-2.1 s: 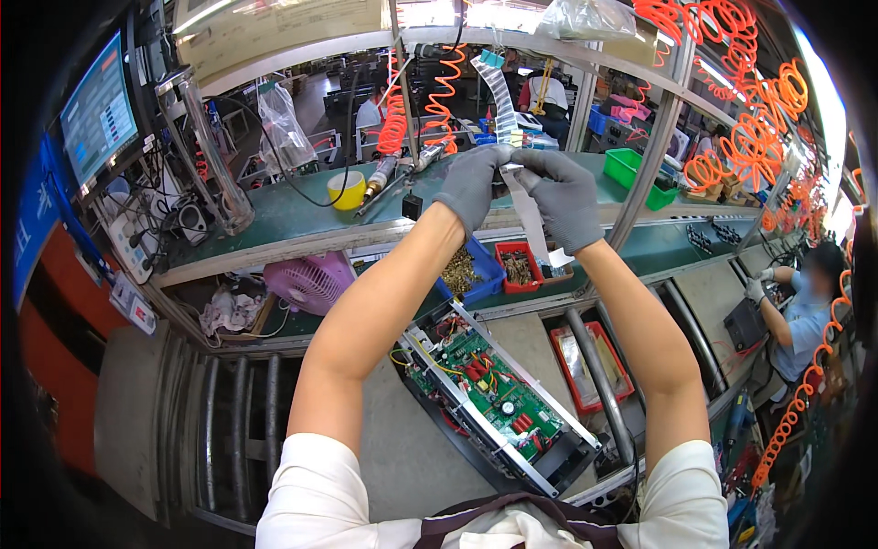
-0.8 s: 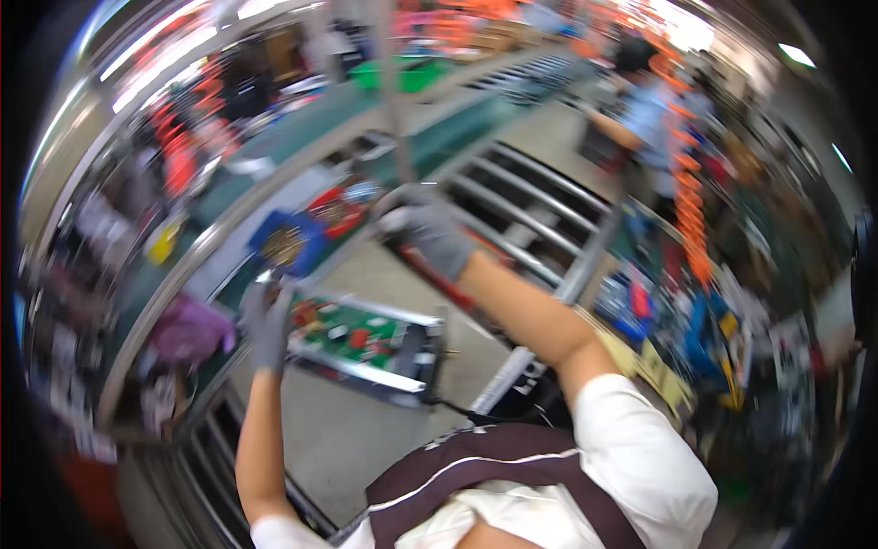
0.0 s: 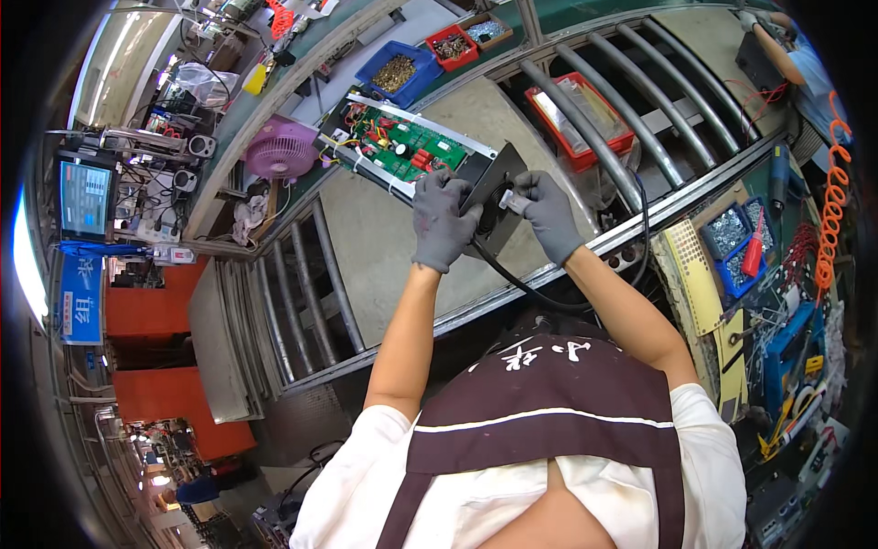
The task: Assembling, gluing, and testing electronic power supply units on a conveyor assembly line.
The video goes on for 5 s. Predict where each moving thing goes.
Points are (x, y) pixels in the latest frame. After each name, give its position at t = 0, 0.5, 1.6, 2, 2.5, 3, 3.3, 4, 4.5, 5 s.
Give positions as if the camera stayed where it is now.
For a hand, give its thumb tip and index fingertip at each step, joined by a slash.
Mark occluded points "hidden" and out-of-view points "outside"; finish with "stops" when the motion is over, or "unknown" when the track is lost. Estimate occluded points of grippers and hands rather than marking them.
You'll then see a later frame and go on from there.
open black power supply unit with cord: (416, 162) (422, 166) (446, 199) (447, 197) (446, 196) (443, 196) (441, 200) (439, 201) (448, 200) (468, 204)
small silver barcode label: (514, 202) (501, 192) (480, 180) (479, 178) (480, 175) (478, 177) (473, 178) (470, 182) (470, 178) hidden
left hand: (477, 208)/(468, 184) (482, 201)/(478, 187) (470, 195)/(467, 174) (471, 192)/(465, 173) (470, 191)/(464, 169) (468, 191)/(460, 170) (466, 194)/(459, 175) (461, 195)/(453, 175) (470, 194)/(459, 182) (439, 181)/(430, 158)
right hand: (510, 197)/(516, 183) (494, 187)/(506, 175) (481, 175)/(490, 164) (479, 172)/(489, 163) (478, 168)/(490, 160) (482, 173)/(495, 166) (477, 173)/(491, 168) (471, 175)/(484, 169) (497, 175)/(510, 172) (720, 370)/(723, 369)

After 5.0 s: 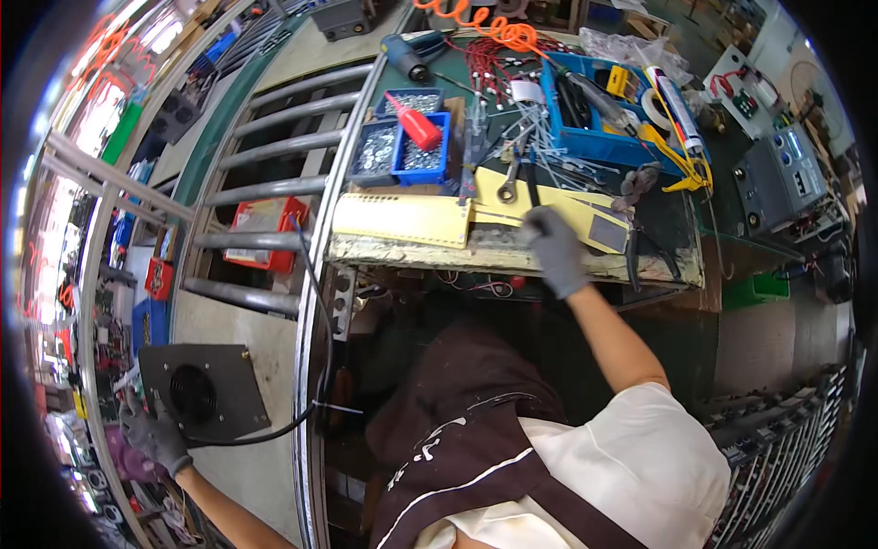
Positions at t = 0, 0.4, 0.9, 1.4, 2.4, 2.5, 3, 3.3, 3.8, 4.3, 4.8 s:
yellow label backing strip: (551, 209) (551, 209) (551, 209) (551, 209) (542, 205) (542, 204) (541, 206) (539, 205) (531, 199) (487, 271) (378, 472)
gray rectangular rating label: (608, 232) (608, 232) (608, 232) (608, 232) (593, 227) (592, 227) (597, 230) (598, 231) (576, 216) (480, 350) (391, 544)
left hand: (153, 401)/(134, 392) (567, 263)/(569, 226) (588, 268)/(586, 230) (579, 246)/(574, 230) (576, 247)/(572, 242) (576, 247)/(571, 242) (581, 240)/(571, 230) (584, 241)/(577, 228) (562, 226)/(560, 221) (480, 364)/(481, 349) (404, 543)/(403, 529)
right hand: (523, 229)/(524, 223) (600, 215)/(603, 203) (622, 202)/(616, 190) (602, 184)/(605, 176) (588, 168)/(586, 168) (588, 173)/(585, 174) (574, 202)/(576, 205) (589, 192)/(588, 198) (635, 177)/(630, 172) (501, 313)/(495, 321) (405, 471)/(414, 470)

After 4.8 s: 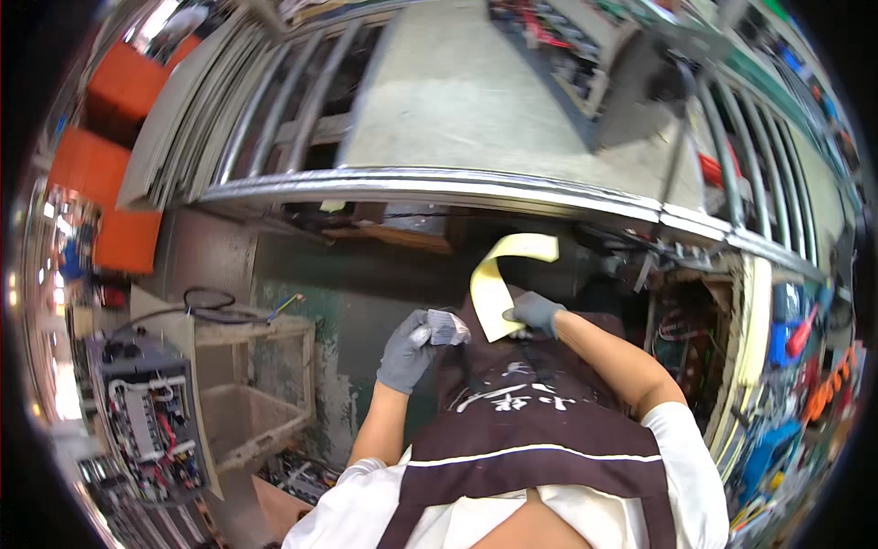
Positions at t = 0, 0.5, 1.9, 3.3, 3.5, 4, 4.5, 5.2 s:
yellow label backing strip: (491, 272) (337, 226) hidden hidden hidden hidden hidden hidden
gray rectangular rating label: (446, 328) (385, 344) (612, 231) (673, 164) (652, 146) (627, 121) (631, 120) (633, 118)
left hand: (426, 331)/(442, 323) (383, 356)/(400, 351) (564, 216)/(585, 208) (557, 150)/(547, 199) (559, 145)/(571, 171) (589, 128)/(582, 134) (590, 121)/(586, 130) (591, 119)/(588, 127)
right hand: (502, 310)/(503, 320) (377, 246)/(383, 247) (620, 262)/(616, 234) (661, 158)/(661, 157) (639, 140)/(641, 137) (613, 123)/(613, 119) (615, 117)/(613, 116) (613, 115)/(612, 115)

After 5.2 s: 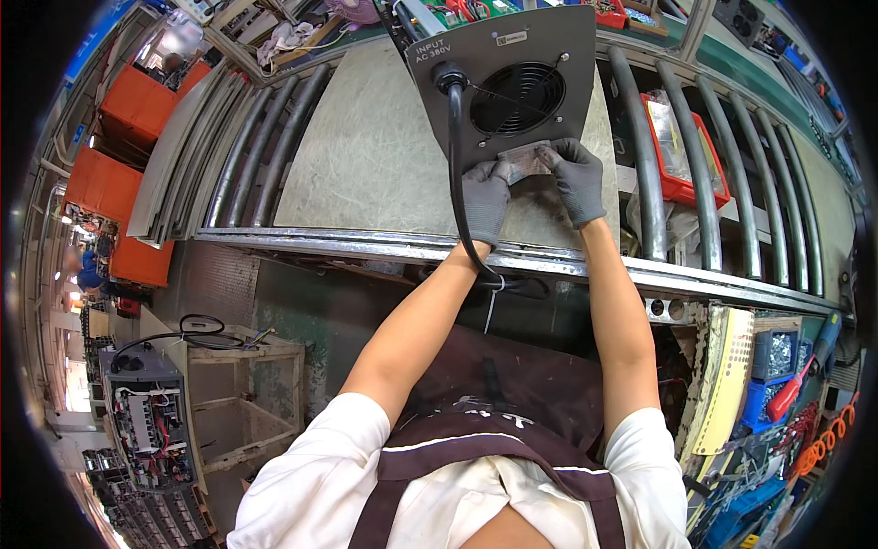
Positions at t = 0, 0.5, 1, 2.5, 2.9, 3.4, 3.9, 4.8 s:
open black power supply unit with cord: (494, 69) (494, 69) (494, 69) (494, 69) (487, 66) (495, 96) (466, 67) (466, 67)
left hand: (508, 160)/(509, 169) (507, 158)/(507, 167) (506, 163)/(503, 171) (501, 217)/(501, 213) (440, 215)/(488, 211) (408, 228)/(422, 234) (378, 214)/(412, 224) (414, 197)/(451, 205)
right hand: (541, 149)/(541, 149) (541, 142)/(543, 148) (539, 141)/(543, 149) (588, 146)/(574, 138) (587, 81)/(575, 76) (568, 185)/(564, 165) (662, 503)/(679, 517) (648, 544)/outside

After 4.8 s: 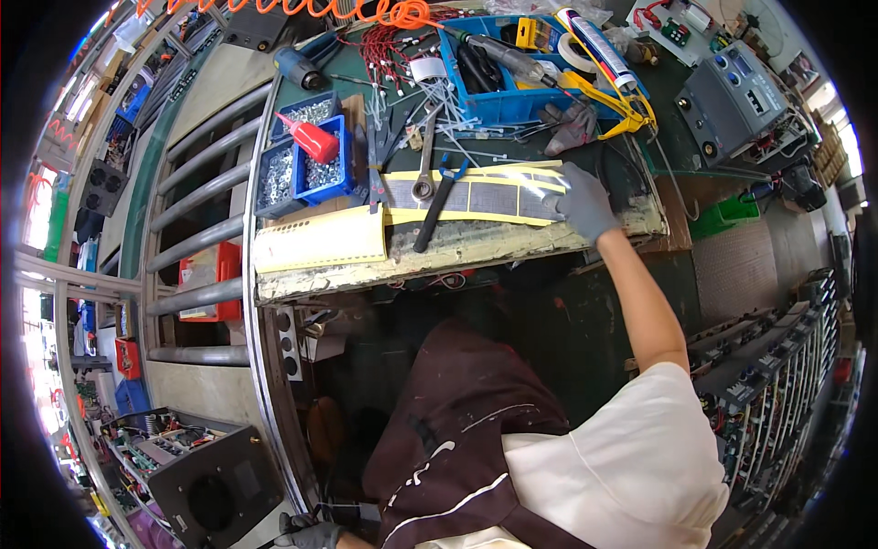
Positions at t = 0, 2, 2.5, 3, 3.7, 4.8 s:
open black power supply unit with cord: (199, 474) (199, 474) (195, 426) (184, 397) (192, 396) (140, 404)
yellow sheet of gray labels: (483, 183) (482, 182) (470, 194) (481, 162) (498, 166) hidden
left hand: (273, 540)/(278, 512) (258, 513)/(269, 488) (279, 501)/(291, 481) (272, 473)/(284, 452) (271, 467)/(284, 445) (174, 482)/(171, 464)
right hand: (546, 204)/(552, 175) (544, 221)/(536, 201) (563, 185)/(565, 173) (552, 150)/(569, 149) (551, 151)/(567, 152) (137, 416)/(110, 381)

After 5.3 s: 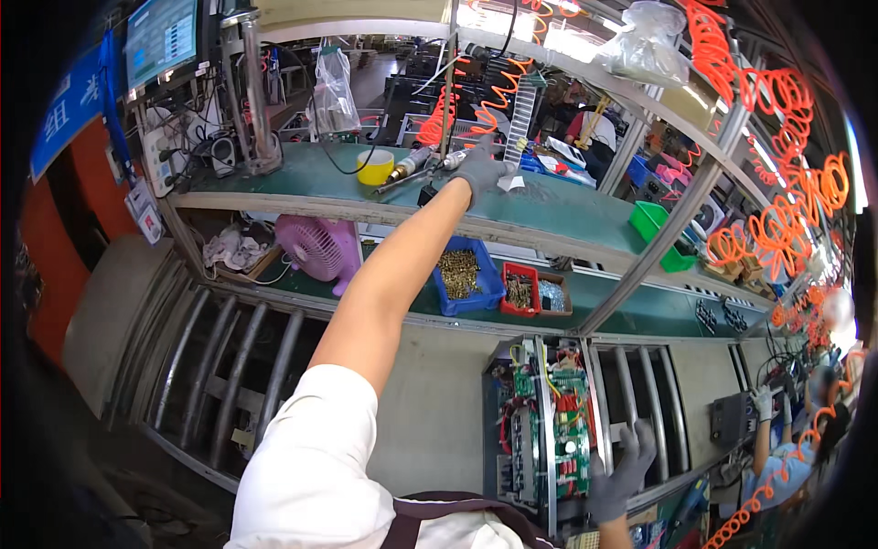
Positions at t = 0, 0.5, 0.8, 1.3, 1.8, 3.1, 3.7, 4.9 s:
long white strip of barcode labels: (519, 130) (516, 147) (522, 150) (522, 152) (530, 149) (526, 153) (529, 151) (503, 183)
left hand: (506, 165)/(495, 144) (512, 168)/(503, 174) (518, 176)/(510, 182) (513, 138)/(513, 146) (533, 147)/(527, 151) (524, 118)/(527, 117) (521, 94)/(523, 103) (524, 330)/(543, 321)
right hand: (594, 451)/(625, 429) (570, 200)/(566, 191) (524, 157)/(520, 141) (519, 155)/(518, 133) (530, 153)/(528, 132) (539, 105)/(533, 111) (539, 104)/(534, 101) (526, 525)/(557, 515)

